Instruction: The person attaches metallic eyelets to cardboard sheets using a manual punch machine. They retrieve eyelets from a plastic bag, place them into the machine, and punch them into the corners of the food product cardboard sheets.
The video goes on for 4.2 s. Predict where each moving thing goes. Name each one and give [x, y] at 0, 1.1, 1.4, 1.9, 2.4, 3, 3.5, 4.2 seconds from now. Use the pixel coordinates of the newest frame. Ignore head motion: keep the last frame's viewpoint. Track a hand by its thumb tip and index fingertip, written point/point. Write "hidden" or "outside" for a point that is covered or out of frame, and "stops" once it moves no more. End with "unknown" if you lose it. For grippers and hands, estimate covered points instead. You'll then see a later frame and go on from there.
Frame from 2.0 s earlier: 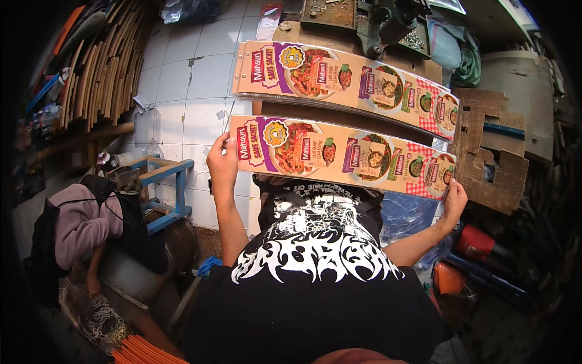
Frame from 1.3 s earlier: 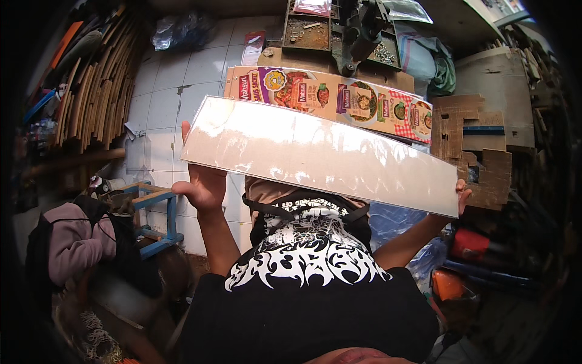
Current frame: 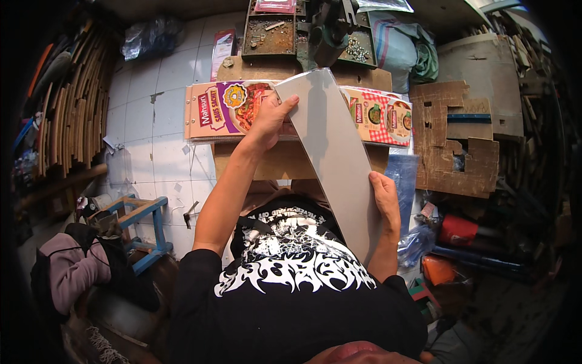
long printed Mahsuri cardboard sheet: [340, 164] [338, 159] [338, 158] [339, 159] [339, 158] [340, 165] [307, 171] [296, 180]
left hand: [297, 98]/[300, 96] [295, 97]/[297, 92] [295, 97]/[297, 93] [295, 95]/[296, 93] [294, 96]/[297, 93] [295, 94]/[298, 91] [265, 118]/[280, 118] [267, 98]/[270, 107]
right hand: [372, 172]/[362, 181] [373, 168]/[362, 178] [373, 167]/[362, 178] [372, 167]/[361, 177] [372, 167]/[361, 176] [373, 167]/[361, 175] [368, 193]/[361, 194] [341, 137]/[333, 140]

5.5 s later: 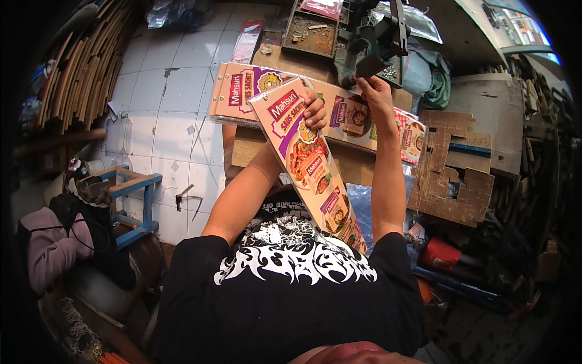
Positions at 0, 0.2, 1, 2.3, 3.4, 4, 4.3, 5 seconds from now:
long printed Mahsuri cardboard sheet: [318, 173] [319, 173] [320, 173] [375, 189] [362, 175] [365, 164] stops
left hand: [299, 97]/[305, 104] [299, 96]/[305, 105] [298, 95]/[304, 103] [288, 172]/[289, 165] [334, 100]/[331, 100] [343, 84]/[342, 84] stops
right hand: [358, 78]/[355, 80] [356, 78]/[354, 80] [356, 137]/[356, 121] [383, 205]/[375, 181] [377, 184]/[388, 163] [379, 166]/[389, 149] stops

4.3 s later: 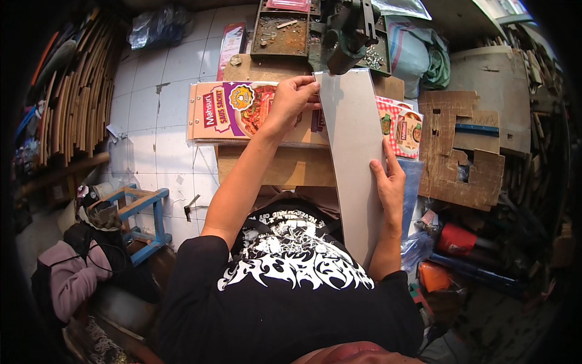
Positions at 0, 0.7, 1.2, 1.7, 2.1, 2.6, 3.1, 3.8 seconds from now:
long printed Mahsuri cardboard sheet: [357, 161] [358, 163] [358, 161] [356, 164] [369, 180] [389, 191] [348, 184] [315, 113]
left hand: [318, 83]/[320, 81] [319, 85]/[320, 83] [319, 84]/[319, 83] [317, 82]/[314, 80] [321, 109]/[321, 101] [233, 180]/[271, 120] [220, 173]/[231, 163] [212, 105]/[183, 96]
right hand: [374, 161]/[384, 140] [374, 160]/[384, 142] [374, 160]/[384, 140] [372, 159]/[383, 139] [386, 184]/[393, 171] [395, 207]/[389, 208] [361, 201]/[354, 201] [407, 136]/[430, 123]

